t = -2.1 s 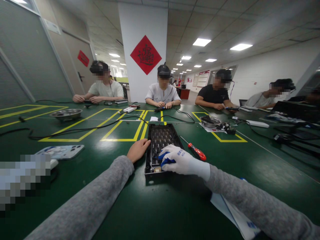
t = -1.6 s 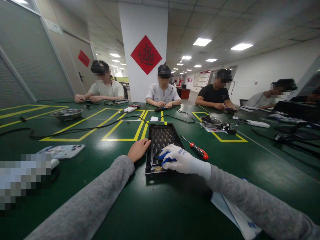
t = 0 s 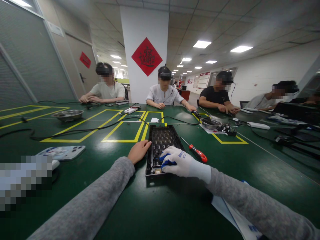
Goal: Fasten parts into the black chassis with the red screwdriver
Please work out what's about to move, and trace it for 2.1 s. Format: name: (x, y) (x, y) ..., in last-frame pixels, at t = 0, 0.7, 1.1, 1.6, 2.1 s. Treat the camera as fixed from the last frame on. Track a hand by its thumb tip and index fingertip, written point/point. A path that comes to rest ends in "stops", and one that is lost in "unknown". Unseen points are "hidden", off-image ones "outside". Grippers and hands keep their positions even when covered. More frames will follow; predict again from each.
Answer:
right hand: (165, 171)/(163, 168) (164, 170)/(162, 168) (164, 170)/(163, 167) (164, 170)/(163, 167) (165, 161)/(163, 161)

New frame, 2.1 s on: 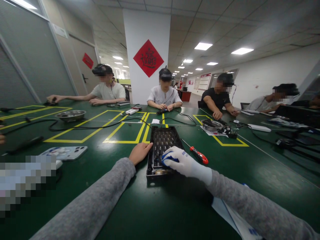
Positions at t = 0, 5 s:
right hand: (166, 163)/(164, 162) (166, 169)/(165, 167)

